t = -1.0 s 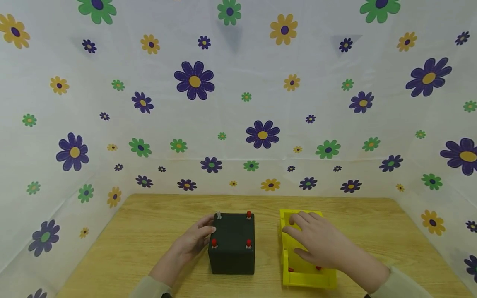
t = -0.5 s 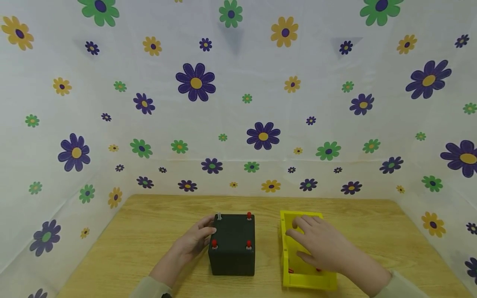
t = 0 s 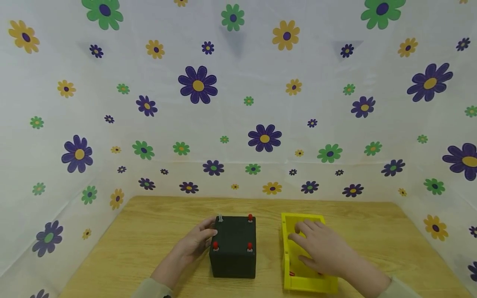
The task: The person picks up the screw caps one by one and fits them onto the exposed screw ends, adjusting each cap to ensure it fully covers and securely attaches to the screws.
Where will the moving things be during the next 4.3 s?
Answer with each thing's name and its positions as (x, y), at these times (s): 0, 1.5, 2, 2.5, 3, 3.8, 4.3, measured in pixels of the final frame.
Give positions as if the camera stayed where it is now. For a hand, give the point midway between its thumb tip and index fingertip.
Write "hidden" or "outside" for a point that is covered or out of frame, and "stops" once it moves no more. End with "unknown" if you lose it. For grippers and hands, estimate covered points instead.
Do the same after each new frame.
right hand: (283, 241) (283, 252) stops

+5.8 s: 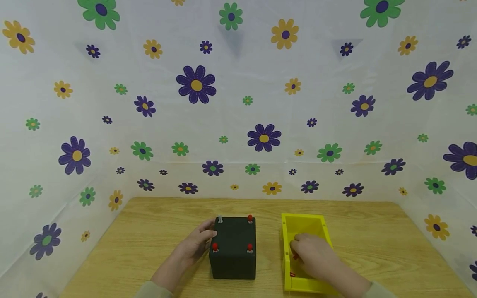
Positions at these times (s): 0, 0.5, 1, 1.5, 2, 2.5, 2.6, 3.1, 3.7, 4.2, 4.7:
right hand: (284, 251) (284, 247) (287, 244) (289, 241) (286, 239) (285, 235) (284, 235) (284, 231) (283, 227) (280, 224) (275, 222)

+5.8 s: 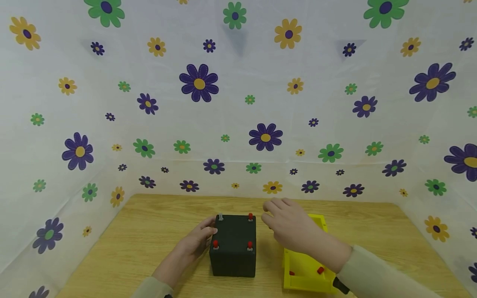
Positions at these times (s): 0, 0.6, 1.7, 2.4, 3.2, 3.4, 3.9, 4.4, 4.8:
right hand: (260, 218) (255, 215) (243, 215) (235, 213) (226, 208) (225, 206) (222, 204) stops

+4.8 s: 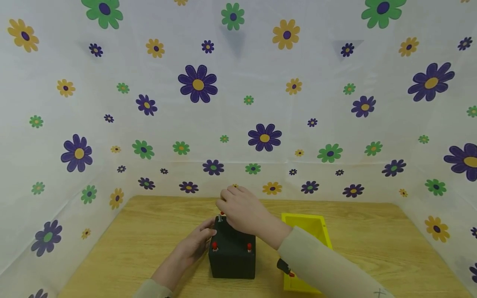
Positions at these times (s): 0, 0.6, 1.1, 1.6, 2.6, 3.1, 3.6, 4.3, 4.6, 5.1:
right hand: (218, 205) (216, 208) (213, 209) (213, 209) (215, 208) (215, 208) (217, 210) (219, 213) (221, 216) (227, 220)

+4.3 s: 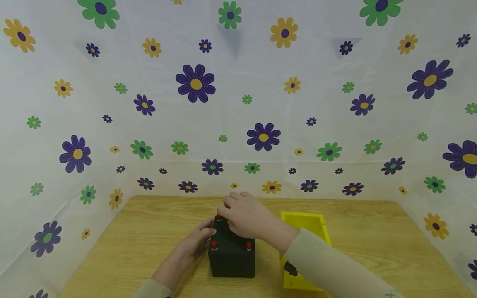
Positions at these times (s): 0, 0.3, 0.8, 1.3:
right hand: (218, 212) (220, 215) (226, 219) (238, 220)

